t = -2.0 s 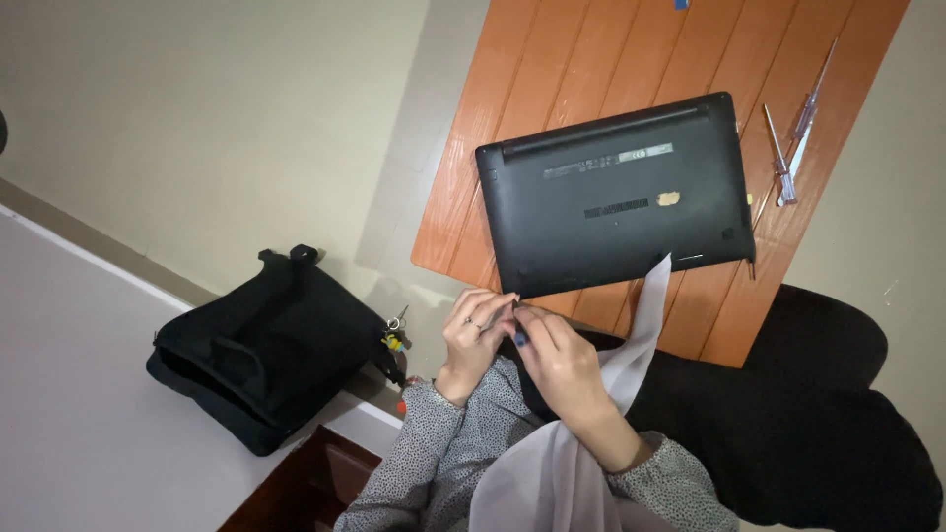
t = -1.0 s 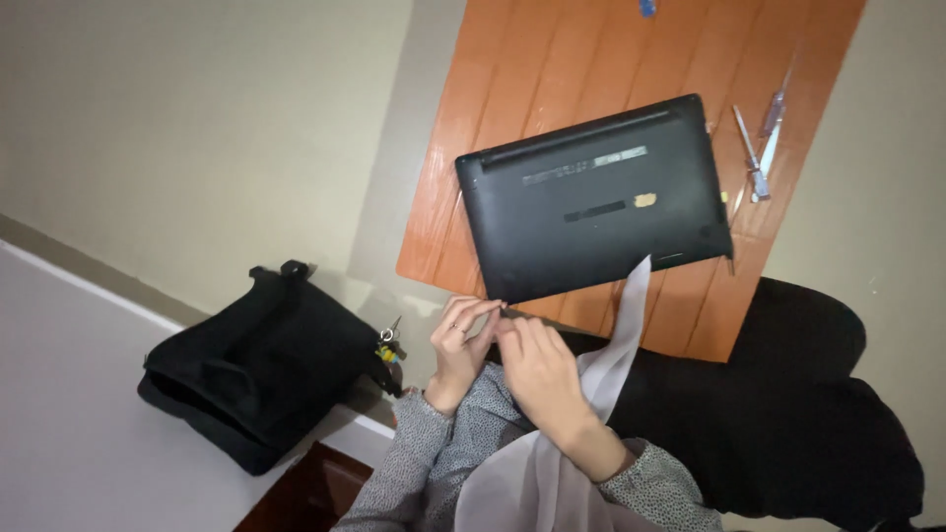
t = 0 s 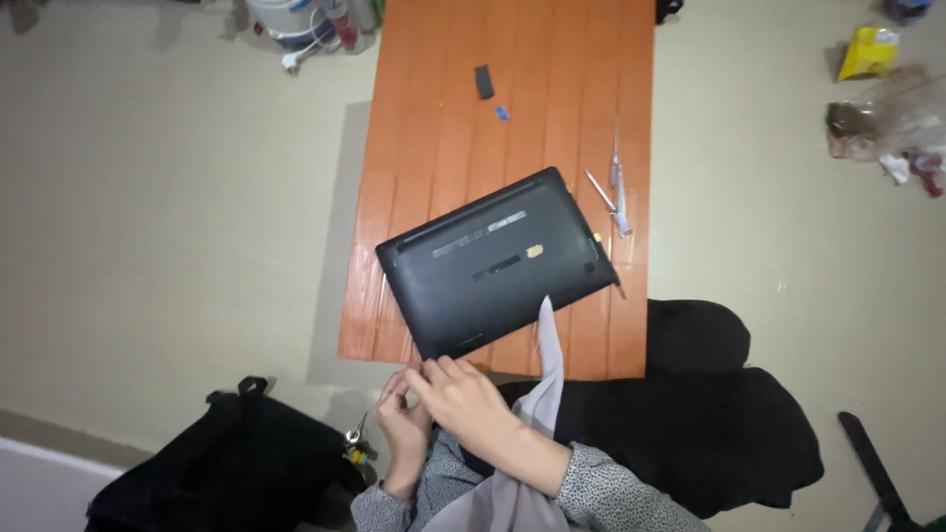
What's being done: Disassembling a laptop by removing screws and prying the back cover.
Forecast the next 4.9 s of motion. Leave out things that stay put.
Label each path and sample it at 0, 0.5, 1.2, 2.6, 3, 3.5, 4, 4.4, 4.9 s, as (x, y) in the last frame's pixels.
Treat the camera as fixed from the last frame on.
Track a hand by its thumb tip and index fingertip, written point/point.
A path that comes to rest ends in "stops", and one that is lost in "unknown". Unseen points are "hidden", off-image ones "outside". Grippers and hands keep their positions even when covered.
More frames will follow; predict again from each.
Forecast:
black precision screwdriver with blue cap: hidden hidden (410, 379) (433, 359) (425, 368) hidden hidden hidden (427, 354)
left hand: (434, 392)/(422, 369) (425, 393)/(418, 369) (386, 331)/(374, 321) (431, 368)/(424, 356) (429, 368)/(424, 359) stops
right hand: (432, 393)/(421, 373) (421, 391)/(415, 374) (422, 393)/(412, 390) (442, 367)/(439, 356) (445, 366)/(436, 369) (436, 385)/(419, 377) (427, 382)/(422, 375) (427, 384)/(419, 379) (433, 377)/(413, 354)

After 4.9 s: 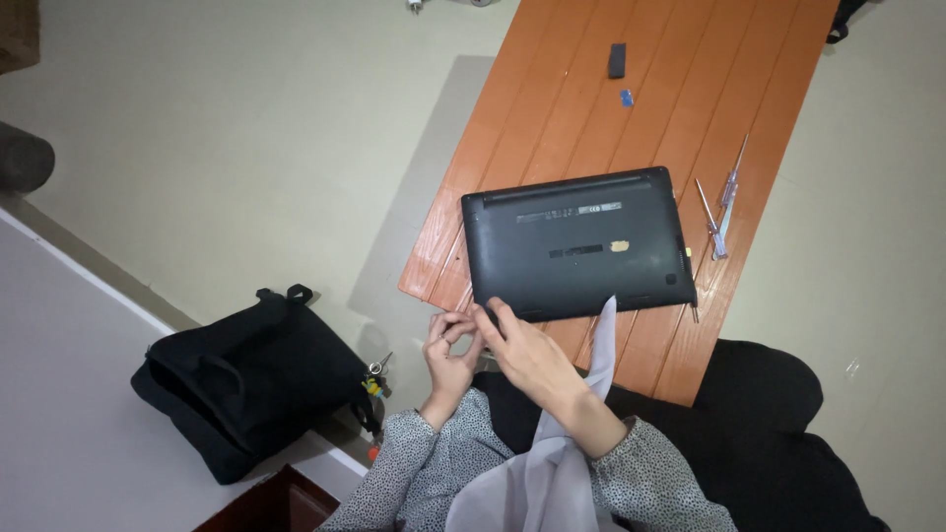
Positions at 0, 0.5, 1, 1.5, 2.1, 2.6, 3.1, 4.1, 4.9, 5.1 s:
black precision screwdriver with blue cap: (491, 315) (489, 315) hidden hidden (505, 330) (473, 335) (505, 315) (617, 293) (632, 292) (634, 296)
left hand: (483, 331)/(483, 326) (484, 330)/(483, 324) (484, 331)/(485, 320) (485, 334)/(486, 323) (496, 323)/(493, 317) (472, 315)/(473, 307) (494, 302)/(492, 286) (504, 316)/(502, 319) (552, 300)/(544, 302) (549, 298)/(542, 287)
right hand: (490, 338)/(477, 310) (492, 339)/(483, 324) (493, 343)/(482, 337) (490, 339)/(490, 335) (498, 330)/(499, 322) (479, 343)/(484, 333) (506, 324)/(509, 314) (616, 288)/(616, 287) (633, 288)/(631, 286) (635, 292)/(634, 289)

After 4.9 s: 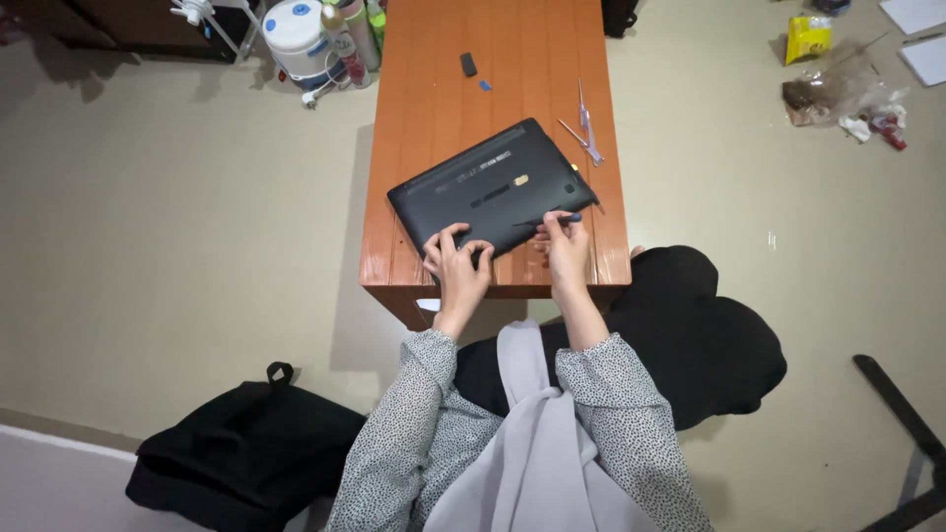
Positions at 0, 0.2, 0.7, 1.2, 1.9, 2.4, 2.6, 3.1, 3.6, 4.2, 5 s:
black precision screwdriver with blue cap: (551, 220) (553, 222) (551, 225) (555, 223) (541, 222) (516, 232) (517, 232) (515, 239) (516, 244) (503, 240) (504, 242)
left hand: (493, 251)/(488, 255) (492, 252)/(482, 243) (490, 248)/(472, 227) (491, 251)/(478, 242) (488, 247)/(471, 239) (484, 250)/(476, 236) (484, 250)/(475, 236) (483, 250)/(473, 235) (483, 250)/(472, 235) (490, 254)/(486, 247) (491, 251)/(487, 249)
right hand: (550, 215)/(549, 216) (552, 217)/(552, 217) (550, 219)/(548, 219) (551, 216)/(549, 217) (538, 217)/(535, 217) (509, 236)/(506, 233) (509, 238)/(505, 236) (508, 241)/(503, 238) (509, 248)/(503, 243) (497, 242)/(507, 249) (497, 246)/(498, 243)

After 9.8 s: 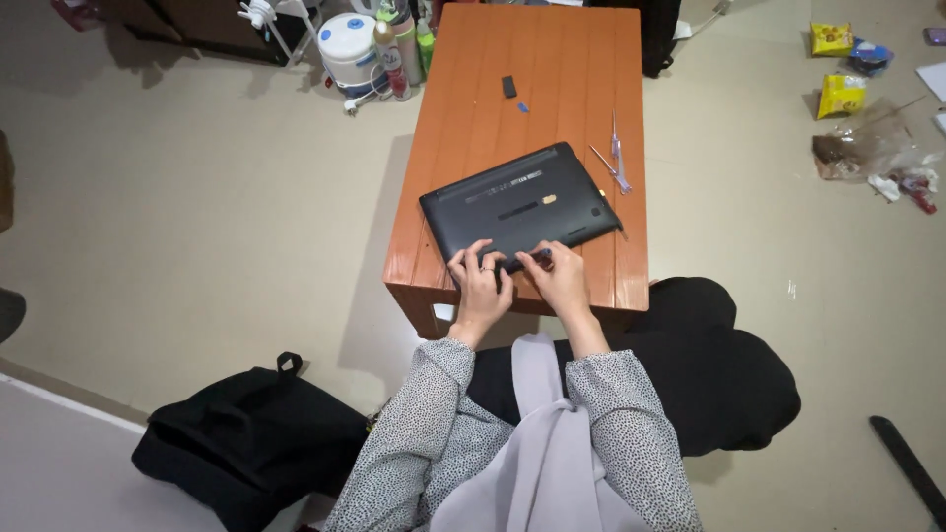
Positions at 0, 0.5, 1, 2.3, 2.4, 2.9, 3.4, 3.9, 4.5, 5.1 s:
black precision screwdriver with blue cap: (532, 257) (534, 254) (534, 258) (553, 245) (554, 245) (559, 245) stops
left hand: (502, 274)/(503, 261) (506, 268)/(505, 258) (507, 269)/(508, 260) (514, 269)/(510, 266) (515, 268)/(509, 265) (509, 258)/(500, 259) (508, 256)/(501, 258) (466, 267)/(459, 270) (470, 278)/(463, 280) (469, 280)/(461, 279)
right hand: (519, 257)/(527, 258) (522, 260)/(524, 257) (528, 264)/(523, 257) (540, 250)/(539, 242) stops

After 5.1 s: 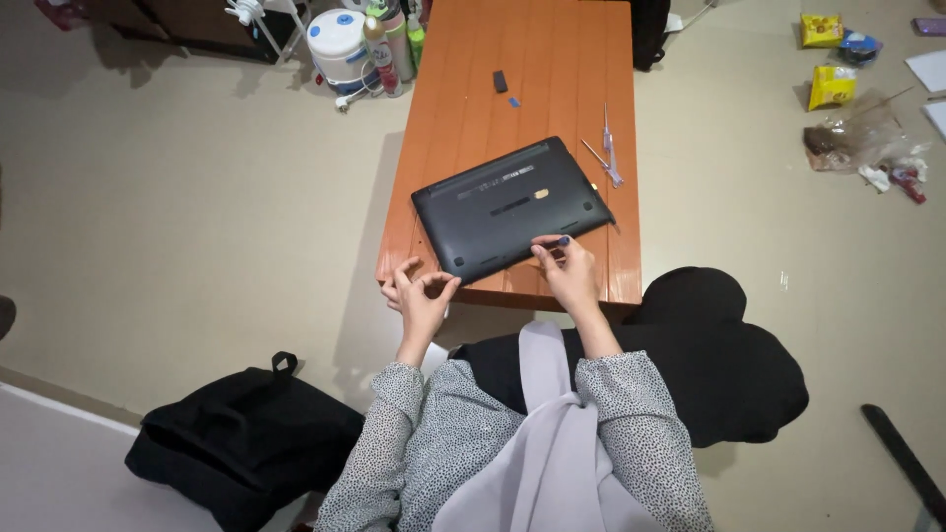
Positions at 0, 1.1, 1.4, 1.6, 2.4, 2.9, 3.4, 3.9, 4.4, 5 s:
black precision screwdriver with blue cap: (551, 245) (551, 245) (550, 244) (550, 244) (552, 243) (556, 244) (554, 242) (552, 240) (548, 242) (519, 247)
left hand: (459, 280)/(451, 279) (460, 279)/(453, 276) (460, 281)/(452, 278) (457, 281)/(452, 280) (460, 279)/(439, 272) (455, 273)/(420, 263) stops
right hand: (535, 250)/(534, 244) (535, 251)/(534, 244) (533, 251)/(533, 245) (533, 251)/(532, 245) (535, 250)/(536, 244) (537, 249)/(538, 243) (536, 249)/(536, 241) (532, 247)/(533, 240) (530, 249)/(530, 242) (501, 252)/(500, 247)

